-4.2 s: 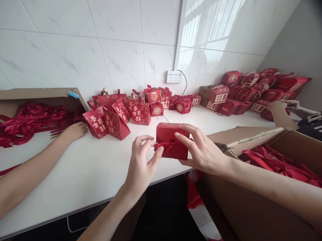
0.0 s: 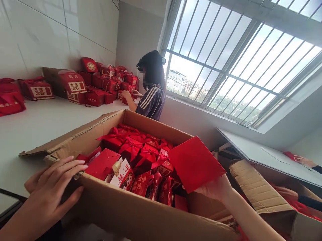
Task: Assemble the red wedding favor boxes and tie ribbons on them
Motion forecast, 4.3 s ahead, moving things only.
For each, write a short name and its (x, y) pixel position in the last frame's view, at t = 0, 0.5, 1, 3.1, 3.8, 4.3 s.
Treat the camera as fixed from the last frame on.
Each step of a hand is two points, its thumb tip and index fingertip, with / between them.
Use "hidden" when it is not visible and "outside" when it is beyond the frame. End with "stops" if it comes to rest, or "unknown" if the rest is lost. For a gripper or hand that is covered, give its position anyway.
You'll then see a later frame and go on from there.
red favor box with ribbon bow: (196, 164) (125, 123) (98, 127) hidden hidden hidden
red favor box with bow and gold emblem: (9, 102) (9, 102) (9, 102) hidden outside outside
left hand: (79, 182)/(86, 164) (78, 172)/(84, 151) outside outside unknown
right hand: (204, 161)/(190, 163) (137, 122)/(134, 122) (115, 123)/(100, 127) unknown

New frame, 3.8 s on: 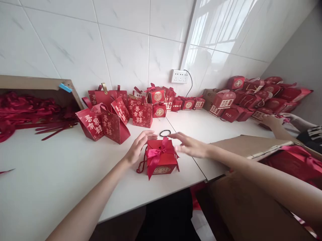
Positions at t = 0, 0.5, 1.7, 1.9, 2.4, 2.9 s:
red favor box with bow and gold emblem: (162, 158) (162, 160) (166, 162) stops
left hand: (146, 134)/(153, 132) (159, 147)/(154, 143) (155, 145)/(159, 144) (155, 149)/(168, 154) (159, 150)/(148, 156) (158, 147)/(149, 155)
right hand: (170, 153)/(166, 138) (170, 147)/(175, 148) (175, 149)/(181, 151) (178, 154)/(182, 154) (179, 153)/(184, 155) (180, 154)/(182, 152)

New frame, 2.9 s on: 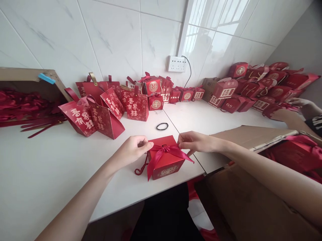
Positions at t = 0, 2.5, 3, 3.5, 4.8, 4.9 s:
red favor box with bow and gold lettering: (175, 95) (175, 95) (172, 96) (178, 98) (170, 162) (170, 162)
right hand: (177, 148)/(179, 146) (190, 106)/(192, 106) (168, 96)/(174, 92) (178, 99)/(185, 91) (180, 153)/(188, 159) (180, 155)/(189, 160)

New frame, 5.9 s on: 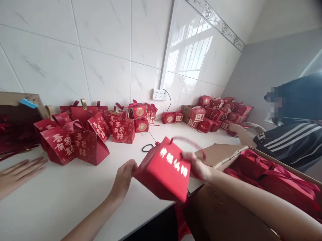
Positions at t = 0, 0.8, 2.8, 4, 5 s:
red favor box with bow and gold lettering: (165, 170) (165, 151) hidden (160, 130) (160, 130)
red favor box with bow and gold emblem: (168, 118) (168, 118) hidden (151, 182) (152, 184)
left hand: (135, 162)/(133, 173) (150, 176)/(149, 179) (149, 167)/(148, 173) (147, 173)/(147, 160) (146, 172)/(153, 171)
right hand: (178, 157)/(168, 155) (167, 148)/(169, 137) unknown

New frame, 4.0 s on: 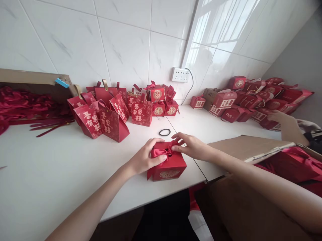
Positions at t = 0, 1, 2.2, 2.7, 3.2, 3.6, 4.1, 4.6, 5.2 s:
left hand: (165, 154)/(165, 143) (164, 153)/(172, 154) (171, 158)/(172, 157) (170, 157)/(171, 157) (163, 149)/(154, 147) (160, 149)/(148, 159) (158, 147)/(145, 156) (166, 157)/(170, 156) (171, 159)/(169, 161)
right hand: (171, 148)/(172, 142) (183, 169)/(199, 164) (181, 145)/(187, 151) (191, 176)/(203, 187) (171, 154)/(180, 154) (178, 156)/(185, 155) (179, 150)/(182, 144) (161, 172)/(157, 168) (155, 187)/(157, 190)

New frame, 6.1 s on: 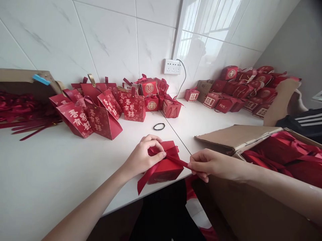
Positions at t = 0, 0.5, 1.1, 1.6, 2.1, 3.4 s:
red favor box with bow and gold emblem: (164, 163) (163, 162) (165, 160) (167, 160) (169, 148) outside
left hand: (165, 152)/(162, 155) (154, 139)/(146, 147) (151, 146)/(142, 156) (153, 143)/(143, 154) (172, 158)/(174, 156) (238, 177)/(267, 161)
right hand: (183, 169)/(199, 176) (174, 143)/(184, 153) (174, 152)/(176, 158) (180, 152)/(187, 159) (174, 165)/(171, 132) unknown

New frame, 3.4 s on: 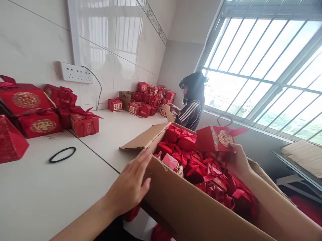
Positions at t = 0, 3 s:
right hand: (225, 142)/(210, 140) (107, 108)/(115, 105)

